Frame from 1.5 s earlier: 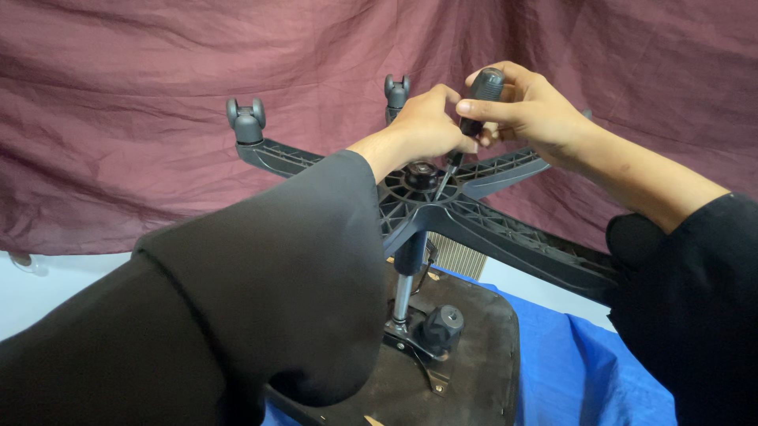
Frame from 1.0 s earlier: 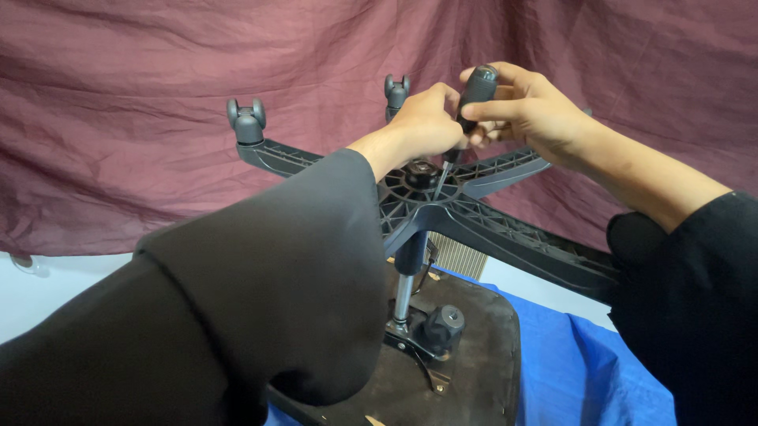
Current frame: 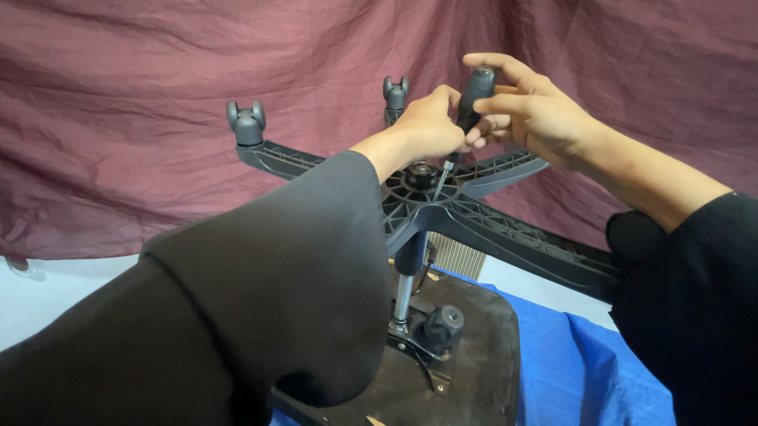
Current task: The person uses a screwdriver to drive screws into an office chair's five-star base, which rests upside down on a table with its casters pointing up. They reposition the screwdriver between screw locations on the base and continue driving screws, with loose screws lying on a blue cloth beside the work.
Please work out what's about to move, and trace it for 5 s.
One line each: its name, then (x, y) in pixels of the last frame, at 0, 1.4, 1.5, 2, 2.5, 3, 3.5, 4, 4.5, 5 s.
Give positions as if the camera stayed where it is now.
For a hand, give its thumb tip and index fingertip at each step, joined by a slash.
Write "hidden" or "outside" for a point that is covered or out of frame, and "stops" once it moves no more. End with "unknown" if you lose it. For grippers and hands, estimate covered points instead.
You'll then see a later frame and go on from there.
right hand: (477, 108)/(468, 63) (472, 110)/(467, 92) (475, 114)/(467, 90) (485, 113)/(472, 82) (484, 113)/(469, 86) (479, 108)/(466, 83) (474, 110)/(463, 87) (477, 108)/(465, 95) (482, 111)/(468, 84) (484, 107)/(471, 83)

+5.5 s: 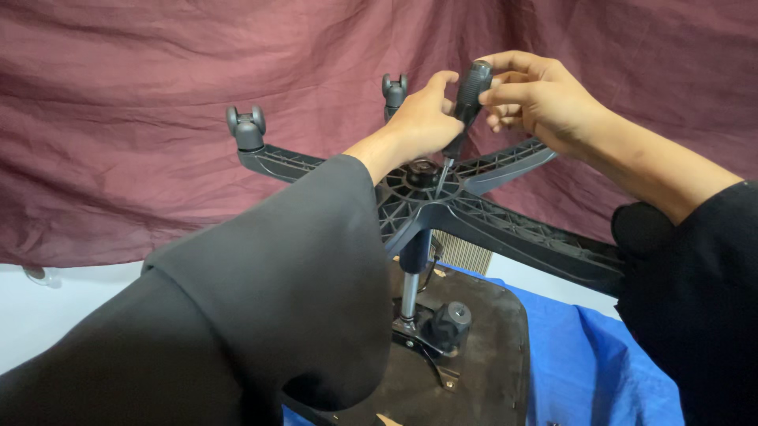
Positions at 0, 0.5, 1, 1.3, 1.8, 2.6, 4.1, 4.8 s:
left hand: (464, 130)/(456, 77) (477, 132)/(451, 72) (476, 134)/(460, 79) (470, 133)/(458, 88) (470, 131)/(460, 90) (466, 143)/(454, 91) stops
right hand: (484, 95)/(474, 72) (472, 100)/(465, 79) (477, 99)/(464, 81) (483, 99)/(466, 77) (487, 93)/(472, 69) (477, 100)/(461, 76) (474, 96)/(469, 88) (471, 96)/(462, 87)

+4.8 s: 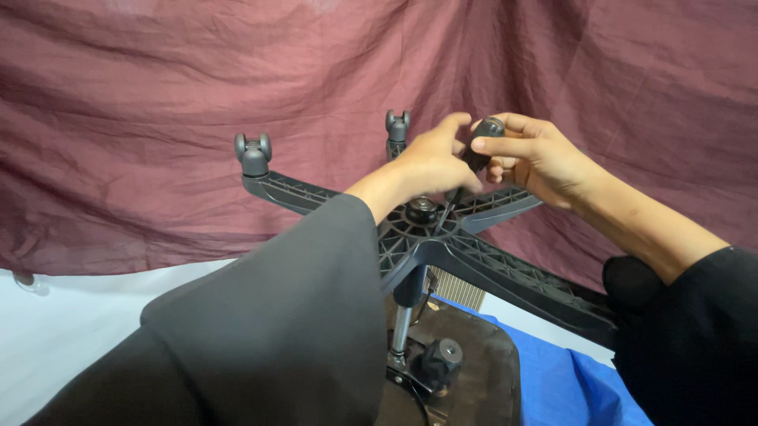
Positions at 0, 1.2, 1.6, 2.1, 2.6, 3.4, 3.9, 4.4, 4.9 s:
left hand: (475, 185)/(464, 120) (469, 189)/(457, 137) (475, 193)/(469, 151) (461, 171)/(468, 137) (474, 176)/(466, 134) (469, 177)/(472, 123) (476, 185)/(474, 134) (476, 193)/(467, 146) (475, 192)/(465, 148)
right hand: (479, 140)/(470, 130) (475, 162)/(461, 143) (473, 163)/(464, 147) (492, 150)/(478, 117) (490, 143)/(478, 110) (486, 146)/(474, 121) (476, 150)/(472, 136) (477, 147)/(467, 132) (486, 144)/(469, 125)

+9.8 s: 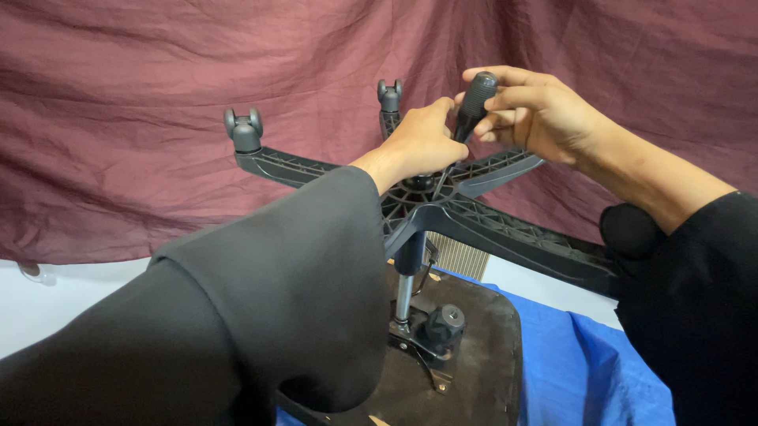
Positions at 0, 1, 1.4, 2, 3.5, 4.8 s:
left hand: (463, 151)/(454, 112) (472, 149)/(464, 98) (467, 152)/(457, 103) stops

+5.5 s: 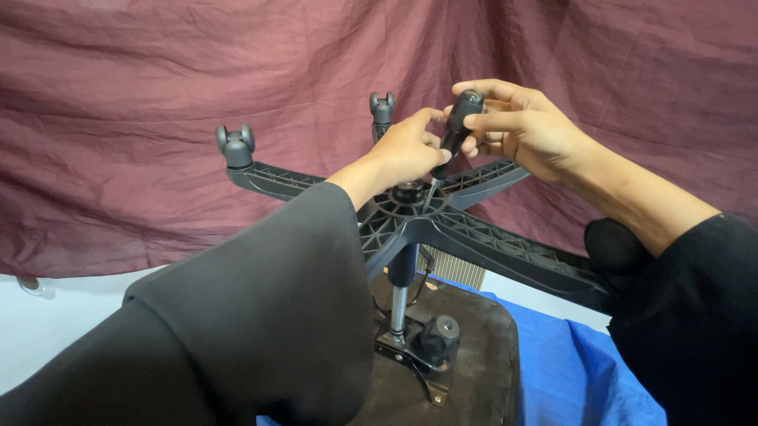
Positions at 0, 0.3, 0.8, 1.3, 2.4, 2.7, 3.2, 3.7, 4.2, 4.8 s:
left hand: (452, 158)/(445, 117) (452, 159)/(439, 116) (456, 162)/(447, 125) (459, 163)/(451, 148) (457, 170)/(446, 156) (456, 165)/(447, 144) (461, 166)/(449, 133) (464, 164)/(450, 134) (457, 163)/(450, 131) (456, 154)/(452, 123)

